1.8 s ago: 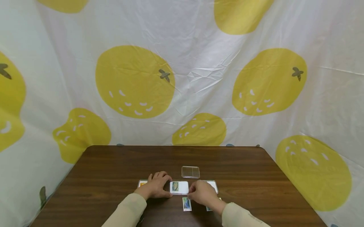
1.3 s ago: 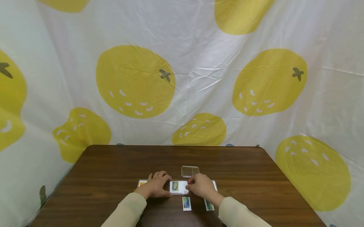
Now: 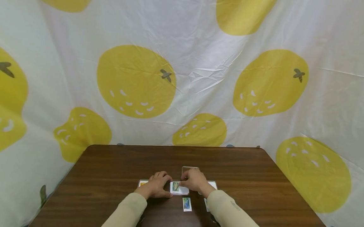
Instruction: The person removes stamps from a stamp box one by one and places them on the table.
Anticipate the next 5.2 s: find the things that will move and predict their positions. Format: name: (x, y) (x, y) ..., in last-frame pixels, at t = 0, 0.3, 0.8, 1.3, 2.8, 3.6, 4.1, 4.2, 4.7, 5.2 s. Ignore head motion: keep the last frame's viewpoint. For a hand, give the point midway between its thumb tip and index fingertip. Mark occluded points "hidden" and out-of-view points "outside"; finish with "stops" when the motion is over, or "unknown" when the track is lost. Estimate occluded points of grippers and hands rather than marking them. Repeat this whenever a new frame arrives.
green and white postage stamp: (176, 186) (176, 186) (176, 186) (177, 185) (176, 186) (177, 183) (178, 185) (178, 186) (178, 196) (176, 203)
right hand: (182, 178) (181, 179) (181, 179) (180, 180) (181, 180) (182, 179) (183, 181) (183, 182) (182, 188) (181, 194)

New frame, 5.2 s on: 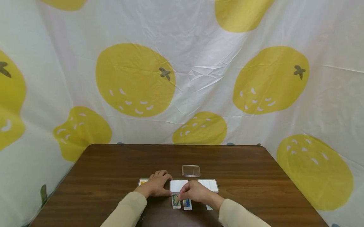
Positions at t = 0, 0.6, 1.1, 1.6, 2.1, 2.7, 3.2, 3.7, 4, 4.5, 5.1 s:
clear plastic box lid: (191, 171) (191, 171) (191, 171) (191, 171) (191, 171) (191, 171) (191, 171) (191, 170) (190, 171) (188, 168) (180, 174)
left hand: (175, 183) (175, 183) (175, 183) (175, 183) (175, 183) (175, 183) (175, 183) (175, 183) (175, 183) (175, 177) (175, 171)
right hand: (181, 193) (182, 193) (182, 195) (183, 190) (191, 173) (199, 167) (198, 166) (196, 167) (196, 168) (194, 167) (186, 172)

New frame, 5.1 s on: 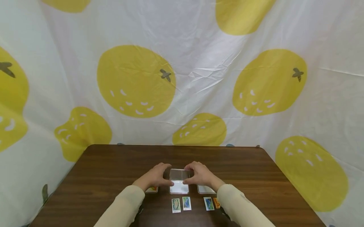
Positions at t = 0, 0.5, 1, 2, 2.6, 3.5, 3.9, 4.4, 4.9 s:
clear plastic box lid: (180, 175) (178, 176) (179, 182) (179, 186) stops
left hand: (175, 172) (176, 174) (176, 178) (176, 183) stops
right hand: (186, 173) (185, 175) (185, 179) (185, 183) stops

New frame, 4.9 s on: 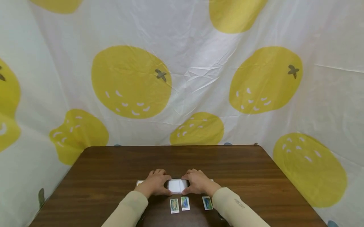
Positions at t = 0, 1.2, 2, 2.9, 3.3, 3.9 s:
left hand: (175, 183) (174, 183) (174, 183) (170, 180) (164, 179) (154, 180)
right hand: (184, 182) (184, 182) (184, 184) (183, 178) (177, 176) (169, 178)

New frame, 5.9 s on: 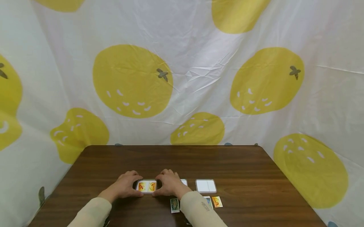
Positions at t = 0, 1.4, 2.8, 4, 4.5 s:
clear plastic box lid: (147, 186) (147, 186) (145, 185) (129, 185) (120, 185)
left hand: (148, 182) (148, 183) (146, 182) (131, 181) (123, 181)

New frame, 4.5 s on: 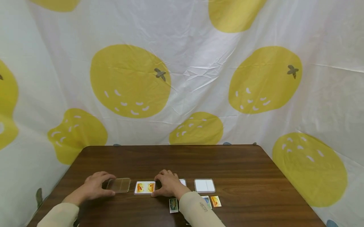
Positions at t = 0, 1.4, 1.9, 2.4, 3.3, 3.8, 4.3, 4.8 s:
left hand: (121, 182) (138, 176) (141, 178) (143, 181) (145, 181) (144, 181) (144, 179) (142, 176)

